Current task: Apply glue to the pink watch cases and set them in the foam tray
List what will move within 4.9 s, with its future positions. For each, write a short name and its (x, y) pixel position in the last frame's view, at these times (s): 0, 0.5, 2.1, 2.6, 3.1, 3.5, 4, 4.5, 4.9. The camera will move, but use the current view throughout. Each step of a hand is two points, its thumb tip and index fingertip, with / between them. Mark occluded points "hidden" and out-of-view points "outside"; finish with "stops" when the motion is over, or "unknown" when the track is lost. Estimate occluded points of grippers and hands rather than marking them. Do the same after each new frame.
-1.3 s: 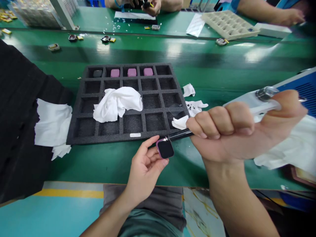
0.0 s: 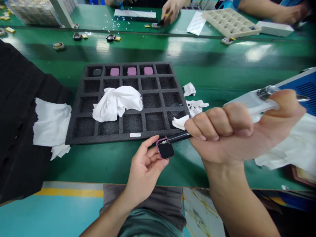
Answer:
black glue syringe with white plunger: (185, 134) (185, 135) (182, 142) (184, 145) (186, 146) (188, 145) (191, 144) (196, 141) (195, 142)
right hand: (299, 88)/(241, 132) (275, 86)/(242, 132) outside/(246, 134) outside/(247, 141) (296, 102)/(245, 142) (298, 97)/(251, 140) (296, 92)/(254, 137) outside/(265, 132) outside/(262, 132)

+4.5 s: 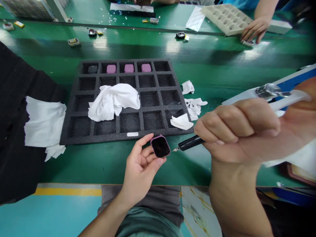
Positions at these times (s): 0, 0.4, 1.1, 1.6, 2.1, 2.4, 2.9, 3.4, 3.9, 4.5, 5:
pink watch case with black screen: (160, 146) (160, 146) (160, 146) (160, 146) (161, 147) (161, 147) (164, 149) stops
black glue syringe with white plunger: (195, 141) (194, 142) (195, 141) (195, 141) (197, 139) (197, 140) (195, 136) (194, 132) (194, 132) (195, 131) (198, 129)
left hand: (166, 156)/(153, 135) (166, 156)/(153, 135) (165, 156)/(153, 135) (166, 156)/(154, 135) (165, 156)/(153, 135) (165, 156)/(153, 135) (167, 158)/(157, 137) (169, 161)/(161, 140) stops

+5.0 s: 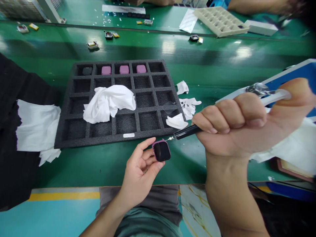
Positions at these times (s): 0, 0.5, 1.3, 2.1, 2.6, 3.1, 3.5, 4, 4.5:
black glue syringe with white plunger: (192, 129) (193, 130) (193, 130) (193, 132) (193, 133) (193, 135) (193, 135) (193, 137) (193, 138)

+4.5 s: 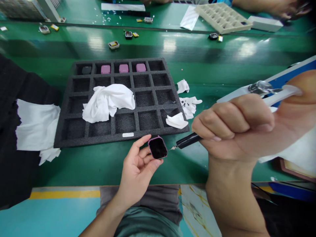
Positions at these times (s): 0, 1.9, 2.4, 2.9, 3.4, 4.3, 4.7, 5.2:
pink watch case with black screen: (157, 147) (155, 156) (158, 151) stops
black glue syringe with white plunger: (193, 138) hidden (178, 138) (174, 140) (174, 140) (172, 143) (171, 145) (171, 146)
left hand: (161, 157)/(150, 136) (152, 157)/(154, 142) (151, 162)/(153, 138) (151, 160)/(154, 139) stops

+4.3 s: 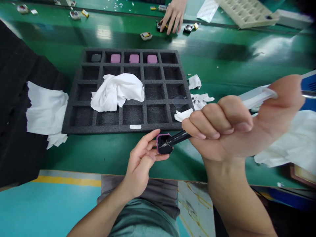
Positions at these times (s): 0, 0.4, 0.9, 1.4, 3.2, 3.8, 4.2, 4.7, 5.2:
pink watch case with black screen: (164, 144) (164, 144) (164, 143) (163, 143) (163, 148) (163, 156) (164, 155) (163, 157) (163, 158)
black glue syringe with white plunger: (183, 135) (182, 137) (182, 138) (182, 141) (261, 82) (223, 96) stops
left hand: (157, 151)/(160, 131) (157, 151)/(159, 131) (157, 150)/(159, 131) (156, 151)/(157, 131) (165, 148)/(162, 135) (169, 156)/(166, 145) (169, 155)/(167, 145) (168, 152)/(166, 146) (169, 153)/(167, 150)
right hand: (292, 75)/(245, 127) (291, 75)/(245, 129) (285, 78)/(245, 132) (289, 84)/(249, 131) unknown

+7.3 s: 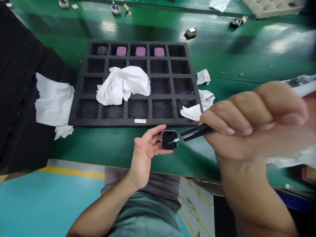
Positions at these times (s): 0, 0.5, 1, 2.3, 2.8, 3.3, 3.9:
black glue syringe with white plunger: hidden (192, 129) (190, 130) (187, 134) hidden hidden (194, 136)

